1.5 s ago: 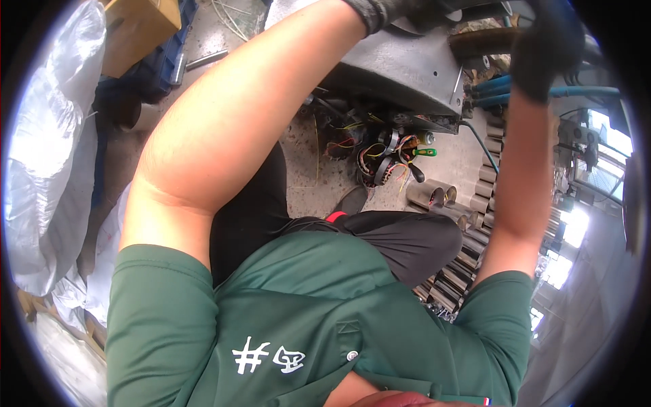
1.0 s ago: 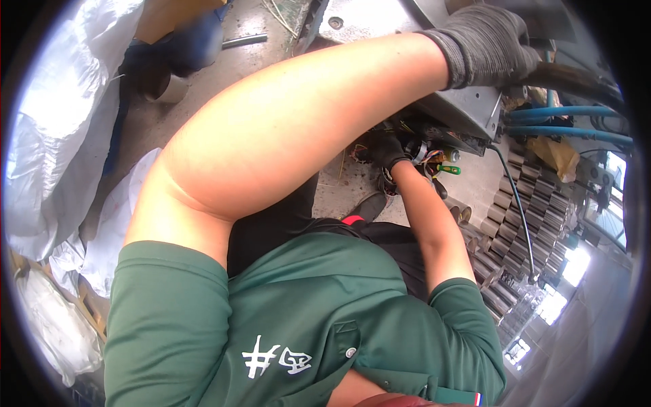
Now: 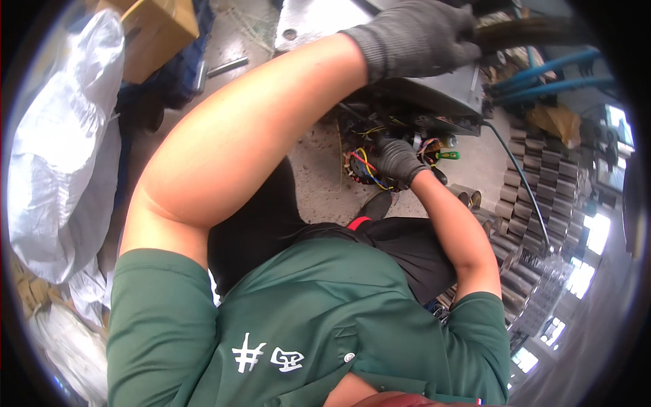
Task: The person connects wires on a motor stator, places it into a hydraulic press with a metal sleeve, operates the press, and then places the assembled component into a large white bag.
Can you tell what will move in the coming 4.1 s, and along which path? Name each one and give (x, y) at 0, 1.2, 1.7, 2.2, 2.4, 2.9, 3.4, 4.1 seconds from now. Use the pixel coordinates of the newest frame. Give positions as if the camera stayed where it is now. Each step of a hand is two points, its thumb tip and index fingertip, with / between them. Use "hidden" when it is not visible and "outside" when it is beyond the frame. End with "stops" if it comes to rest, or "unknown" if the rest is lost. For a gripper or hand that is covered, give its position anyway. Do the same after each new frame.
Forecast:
motor stator with red, yellow and blue wires: (366, 165) (490, 113) (496, 115) (473, 85) (473, 82) (459, 79) (441, 48) (433, 43)
flat file with black and yellow handle: (438, 174) hidden hidden hidden hidden hidden hidden (417, 159)
left hand: (470, 48)/(461, 35) (447, 126)/(457, 65) (450, 125)/(461, 61) (440, 80)/(441, 44) (452, 95)/(451, 45) (442, 96)/(446, 48) (425, 56)/(422, 13) (408, 40)/(433, 24)
right hand: (369, 157)/(374, 135) (478, 124)/(492, 102) (520, 128)/(492, 96) (466, 112)/(474, 83) (440, 97)/(453, 74) (427, 86)/(426, 68) (434, 109)/(429, 92) (420, 157)/(423, 161)

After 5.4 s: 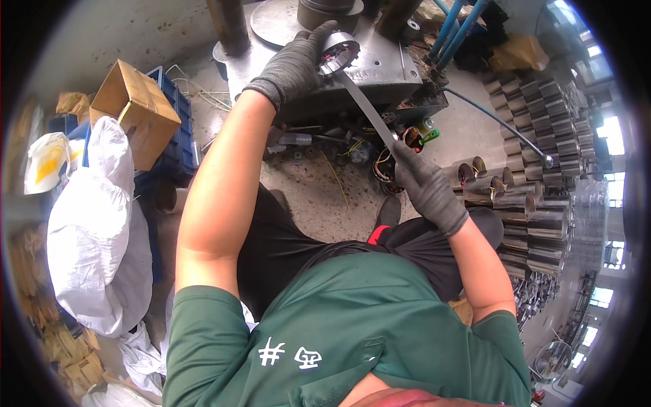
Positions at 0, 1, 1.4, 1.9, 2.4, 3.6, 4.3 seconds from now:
motor stator with red, yellow and blue wires: (337, 53) (341, 50) (340, 51) (339, 51) (342, 52) (351, 70) (354, 66)
flat file with black and yellow handle: (374, 120) (363, 112) (357, 112) (440, 155) (414, 139) (460, 130) (460, 130)
left hand: (333, 73)/(334, 24) (319, 67)/(337, 24) (329, 70)/(334, 25) (340, 62)/(331, 27) (355, 51)/(335, 31) (309, 30)/(340, 40) (312, 28)/(338, 31)
right hand: (401, 171)/(397, 141) (386, 150)/(380, 126) (380, 150)/(371, 131) (456, 168)/(453, 160) (414, 139)/(413, 137) (398, 86)/(408, 60) (383, 98)/(395, 54)

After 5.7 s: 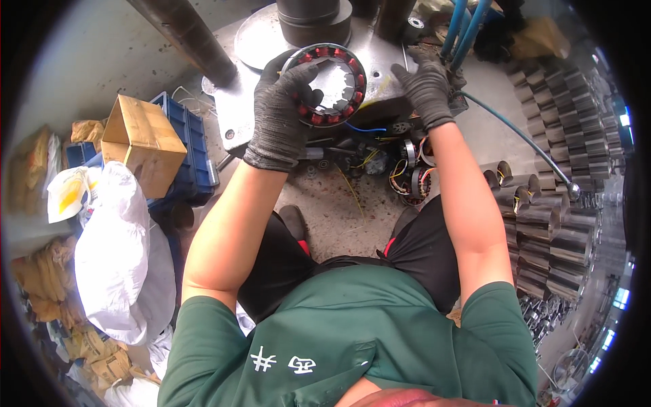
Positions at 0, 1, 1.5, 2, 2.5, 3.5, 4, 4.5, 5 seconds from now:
motor stator with red, yellow and blue wires: (325, 85) (289, 72) (308, 74) (306, 76) (305, 80) (314, 81) (312, 86) (314, 83) (390, 119)
thin metal pick tool: hidden (406, 83) (390, 126) (378, 130) (378, 130) (410, 52) hidden hidden hidden
left hand: (309, 69)/(305, 55) (260, 62)/(262, 71) (273, 63)/(277, 74) (276, 66)/(284, 58) (273, 67)/(279, 68) (246, 57)/(289, 60) (238, 62)/(287, 62) (257, 65)/(286, 54) (367, 109)/(340, 71)
right hand: (395, 70)/(405, 54) (394, 103)/(388, 82) (399, 143)/(385, 132) (376, 142)/(367, 128) (377, 144)/(366, 128) (411, 71)/(411, 58) (400, 72)/(402, 55) (380, 110)/(345, 120) (434, 88)/(382, 85)

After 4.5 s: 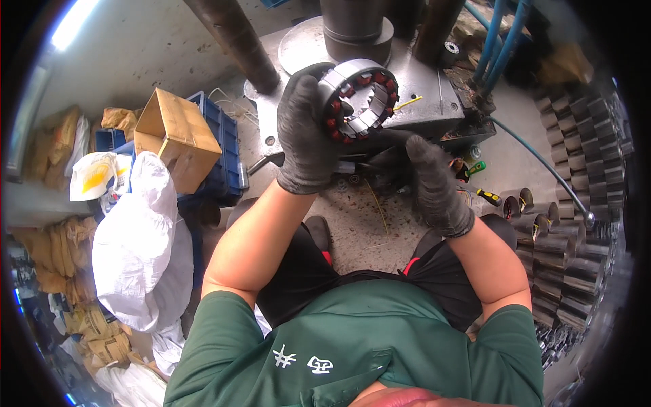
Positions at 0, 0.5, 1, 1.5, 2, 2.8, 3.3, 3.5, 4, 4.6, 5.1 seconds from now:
motor stator with red, yellow and blue wires: (358, 100) (425, 140) (434, 139) (429, 142) (432, 144) (416, 5) outside outside outside stops
left hand: (308, 78)/(332, 70) (405, 129)/(381, 90) (408, 145)/(407, 113) (410, 138)/(421, 111) (419, 144)/(418, 115) (398, 57)/(389, 21) outside outside outside (217, 83)/(219, 67) (248, 254)/(241, 249)
right hand: (418, 131)/(383, 138) (466, 112)/(419, 107) (480, 118)/(428, 105) (473, 119)/(426, 115) (471, 116)/(423, 115) (464, 92)/(437, 94) (448, 91)/(435, 97) (446, 92)/(434, 98) (440, 97)/(427, 102) (459, 127)/(445, 120) (487, 187)/(475, 179)

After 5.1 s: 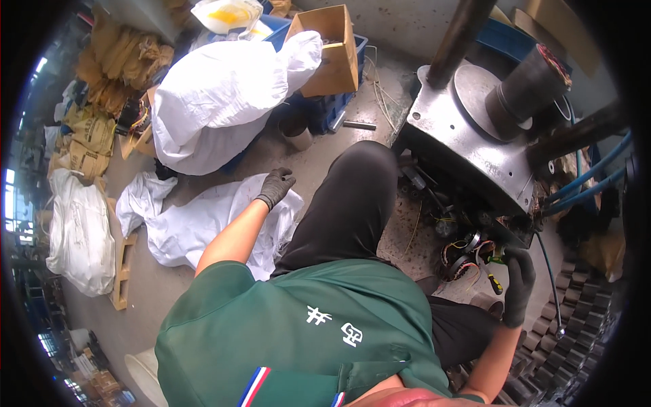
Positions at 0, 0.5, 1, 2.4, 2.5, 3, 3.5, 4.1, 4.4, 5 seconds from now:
shiny metal sleeve: (296, 132) (292, 134) (301, 157) (547, 32) (547, 32) (549, 35) (551, 39) (570, 62) (567, 57) (574, 58)
blue press lever with metal ball knob: (551, 277) (549, 280) (553, 269) (566, 263) (566, 263) (565, 266) (560, 272) (553, 266) stops
left hand: (295, 178)/(291, 170) (274, 132)/(265, 128) (290, 145)/(285, 142) (571, 32)/(549, 15) (573, 33)/(549, 15) (574, 37)/(548, 13) (573, 43)/(554, 13) (561, 81)/(546, 48) (554, 97)/(533, 41) (559, 94)/(541, 49)
right hand: (515, 262)/(512, 251) (545, 321)/(556, 316) (569, 309)/(576, 313) (606, 275)/(609, 273) (606, 274)/(607, 272) (603, 277)/(604, 273) (589, 287)/(590, 285) unknown

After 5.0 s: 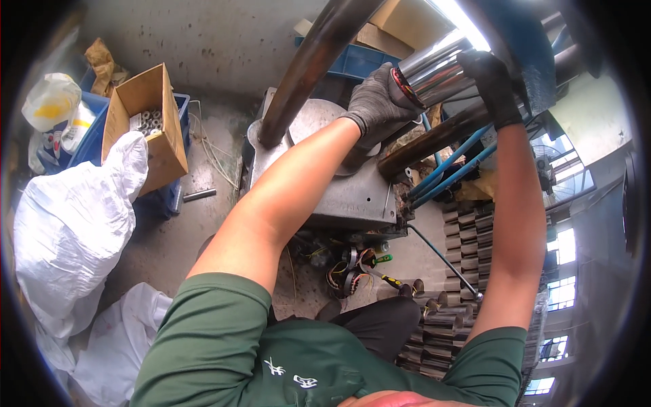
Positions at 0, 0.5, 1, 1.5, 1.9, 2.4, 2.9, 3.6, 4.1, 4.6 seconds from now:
shiny metal sleeve: (435, 69) (429, 70) (429, 70) (425, 76) (424, 74) (423, 75) (435, 72) stops
blue press lever with metal ball knob: (444, 258) (444, 258) (444, 258) (444, 258) (444, 258) (444, 258) (444, 258) (423, 263) stops
left hand: (416, 115)/(393, 70) (419, 116)/(396, 75) (417, 116)/(398, 70) (415, 119)/(396, 70) (411, 115)/(390, 65) (412, 113)/(396, 73) (355, 182)/(341, 157) (335, 186)/(329, 164) (335, 189)/(331, 171) (337, 194)/(335, 175)
right hand: (457, 60)/(463, 59) (452, 52)/(453, 41) (447, 43)/(448, 45) (445, 50)/(452, 42) (440, 48)/(451, 46) (430, 45)/(448, 47) (461, 243)/(460, 236) (424, 306)/(426, 304) (428, 303)/(427, 304) (432, 303)/(430, 304)

